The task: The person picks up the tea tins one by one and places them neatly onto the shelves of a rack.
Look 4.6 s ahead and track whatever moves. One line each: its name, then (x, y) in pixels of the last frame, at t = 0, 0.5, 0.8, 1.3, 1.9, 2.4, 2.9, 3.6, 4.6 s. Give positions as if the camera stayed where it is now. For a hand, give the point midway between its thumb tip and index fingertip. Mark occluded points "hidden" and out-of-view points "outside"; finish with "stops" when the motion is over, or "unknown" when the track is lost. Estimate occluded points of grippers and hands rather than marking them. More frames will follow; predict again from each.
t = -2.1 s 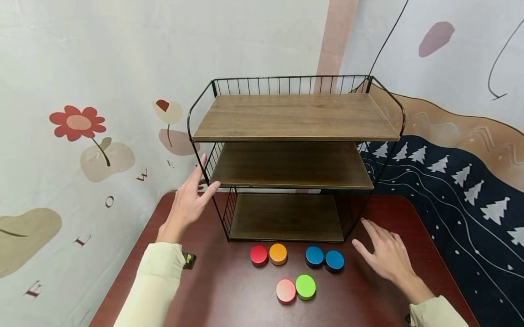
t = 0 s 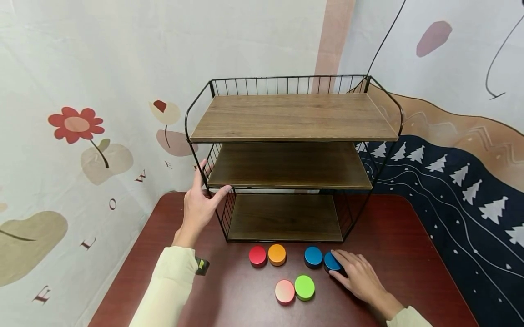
blue round tea tin: (332, 262) (335, 251) (336, 247) (336, 237) (340, 223) (346, 204) (358, 178) (376, 130) (382, 119)
right hand: (324, 263) (326, 253) (326, 249) (326, 238) (329, 224) (336, 204) (347, 177) (369, 126) (375, 115)

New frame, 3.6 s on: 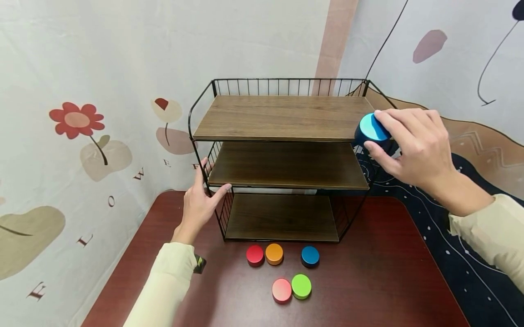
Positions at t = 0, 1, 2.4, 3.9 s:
blue round tea tin: (373, 132) (379, 121) stops
right hand: (367, 128) (373, 117) (388, 153) (309, 255)

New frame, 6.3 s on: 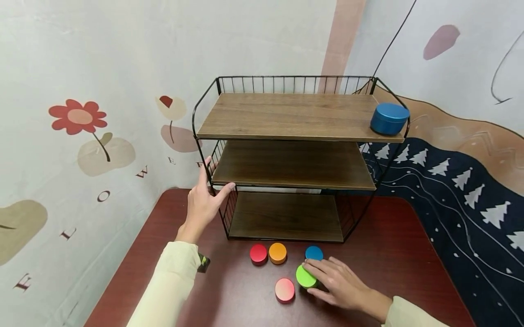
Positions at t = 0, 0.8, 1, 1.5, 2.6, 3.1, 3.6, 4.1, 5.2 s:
lime green round tea tin: (307, 276) (313, 260) (314, 251) (314, 227) (329, 166) (344, 132) (355, 118) stops
right hand: (298, 281) (304, 263) (305, 254) (306, 230) (320, 166) (337, 131) (348, 115) (348, 114) (361, 123)

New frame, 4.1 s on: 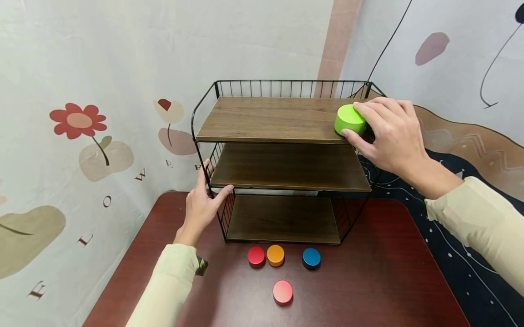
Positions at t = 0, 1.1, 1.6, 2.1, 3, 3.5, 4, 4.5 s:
right hand: (343, 118) (355, 127) (354, 166) (339, 204) (318, 238) (306, 252) (302, 259) (299, 258)

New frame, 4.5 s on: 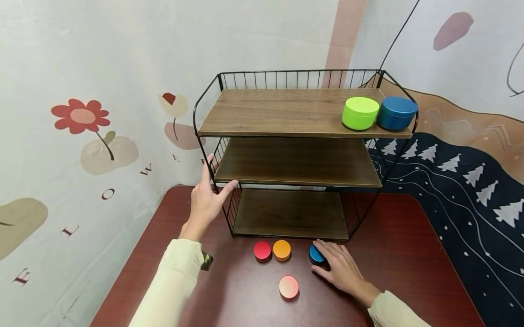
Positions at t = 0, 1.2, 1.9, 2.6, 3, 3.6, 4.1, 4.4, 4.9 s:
blue round tea tin: (318, 254) (318, 256) (317, 253) (314, 250) (315, 244) (313, 224) (307, 202) (308, 181) (317, 141)
right hand: (306, 255) (307, 256) (305, 253) (303, 251) (302, 245) (300, 223) (294, 200) (296, 181) (304, 139)

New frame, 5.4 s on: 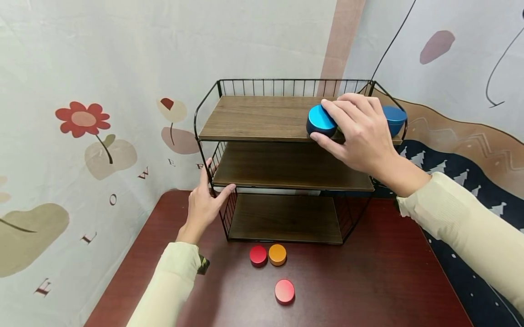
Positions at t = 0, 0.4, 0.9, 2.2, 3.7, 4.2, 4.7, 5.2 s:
right hand: (311, 118) (308, 116) (307, 115) (307, 185) (287, 252) (282, 273) (277, 292) (275, 297)

